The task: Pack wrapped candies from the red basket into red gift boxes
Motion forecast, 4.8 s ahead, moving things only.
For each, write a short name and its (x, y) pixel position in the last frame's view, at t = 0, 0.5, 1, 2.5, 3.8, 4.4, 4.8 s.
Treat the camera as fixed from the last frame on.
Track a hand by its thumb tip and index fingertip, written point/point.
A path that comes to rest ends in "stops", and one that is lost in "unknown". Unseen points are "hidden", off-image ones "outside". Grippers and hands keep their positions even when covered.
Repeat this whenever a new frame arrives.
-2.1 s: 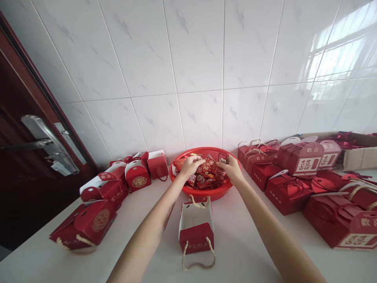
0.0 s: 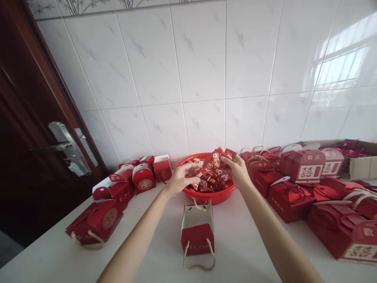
red gift box with rope handles: (198, 230) (198, 230) (195, 234) (195, 231) (193, 224) (196, 225) (197, 227)
bunch of red wrapped candies: (221, 158) (207, 172) (194, 190) (190, 198) (191, 221) stops
left hand: (201, 180)/(202, 168) (194, 214)/(198, 218) (192, 237)/(196, 198) (187, 211)/(183, 217) (183, 215)/(190, 202) (189, 218)/(193, 203) (191, 218)/(193, 204)
right hand: (220, 156)/(223, 155) (205, 167)/(207, 161) (192, 188)/(196, 182) (187, 201)/(197, 204) (200, 202)/(202, 197) (210, 193)/(206, 193) (217, 189)/(211, 190)

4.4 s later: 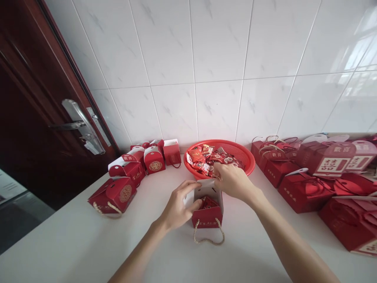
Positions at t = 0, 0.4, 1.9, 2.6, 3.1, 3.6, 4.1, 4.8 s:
red gift box with rope handles: (206, 206) (207, 208) (209, 208) (209, 209) (210, 214) (208, 221) (207, 231) (209, 223)
left hand: (201, 199)/(204, 186) (203, 199)/(204, 187) (204, 201)/(200, 178) (207, 199)/(204, 192) (209, 200)/(212, 194) (213, 219)/(215, 218) (212, 235)/(216, 226) (209, 215)/(212, 209)
right hand: (222, 177)/(218, 177) (229, 174)/(223, 175) (220, 200)/(216, 195) (221, 199)/(214, 191) (218, 204)/(217, 209) (225, 199)/(213, 201) (221, 209)/(211, 219) (214, 193)/(217, 195)

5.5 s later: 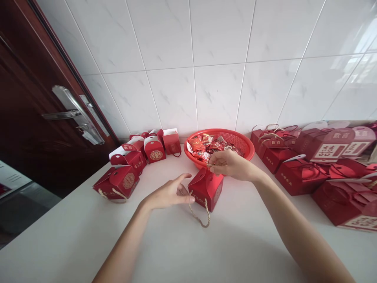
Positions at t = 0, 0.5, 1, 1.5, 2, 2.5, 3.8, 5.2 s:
red gift box with rope handles: (206, 189) (208, 189) (204, 196) (206, 195) (209, 195) (228, 190) (312, 201) (326, 207)
left hand: (196, 199)/(194, 178) (182, 177)/(187, 162) (201, 182)/(200, 166) (206, 186)/(203, 181) (208, 187)/(210, 176) (202, 181)/(205, 177) (217, 198)/(220, 200) (216, 201)/(221, 202)
right hand: (211, 170)/(212, 171) (213, 166)/(212, 160) (199, 179)/(195, 170) (206, 174)/(200, 167) (214, 168)/(205, 165) (233, 160)/(226, 158) (336, 169)/(338, 172) (319, 174)/(321, 171)

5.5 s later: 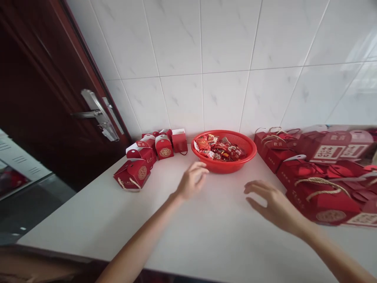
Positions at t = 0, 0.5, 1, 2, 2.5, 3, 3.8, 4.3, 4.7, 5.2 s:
red gift box with rope handles: (133, 175) (135, 173) (197, 187) (214, 191) (216, 192) (218, 190) (221, 193) (218, 192) (219, 189) (220, 189)
left hand: (203, 173)/(208, 175) (129, 165)/(122, 165) (192, 171)/(190, 174) (208, 189)/(211, 181) (199, 189)/(200, 195) (209, 186)/(209, 190) (209, 192)/(214, 187) (200, 177)/(206, 171) (206, 174)/(210, 169) (209, 172)/(211, 169)
right hand: (248, 195)/(245, 195) (234, 207)/(228, 209) (208, 184)/(200, 184) (222, 180)/(212, 169) (218, 173)/(219, 168) (227, 172)/(222, 167) (236, 168)/(234, 166) (230, 172)/(239, 174) (226, 170)/(225, 172) (231, 183)/(236, 189)

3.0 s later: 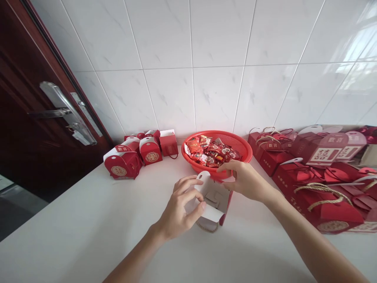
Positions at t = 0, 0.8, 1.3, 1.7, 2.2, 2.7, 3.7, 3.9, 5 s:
bunch of red and clear wrapped candies: hidden hidden hidden hidden hidden hidden (228, 151) (226, 152) (236, 147)
left hand: (203, 202)/(202, 207) (203, 211)/(208, 203) (192, 191)/(199, 183) (199, 187)/(204, 180) (202, 185)/(205, 181) unknown
right hand: (223, 184)/(218, 177) (233, 177)/(231, 176) (226, 182)/(237, 185) (222, 183)/(221, 184) (229, 200)/(235, 207) (234, 184)/(226, 186) (227, 151)/(230, 148) (227, 153)/(227, 146) (235, 146)/(237, 147)

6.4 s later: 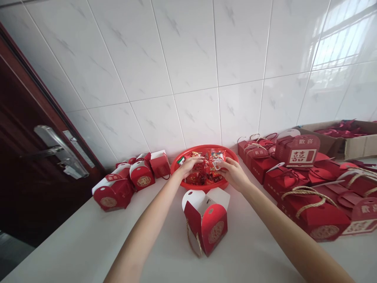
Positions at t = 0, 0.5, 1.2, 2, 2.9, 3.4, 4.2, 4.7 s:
left hand: (205, 161)/(205, 159) (207, 169)/(206, 165) (205, 163)/(201, 158) (206, 164)/(206, 163) (204, 165)/(200, 151) (205, 162)/(201, 155) (200, 158)/(199, 157) (206, 162)/(203, 158)
right hand: (215, 161)/(219, 161) (216, 161)/(219, 161) (217, 161)/(219, 161) (215, 161)/(218, 160) (217, 161)/(219, 159) (212, 166)/(211, 164) (213, 163)/(213, 162) (217, 160)/(217, 159)

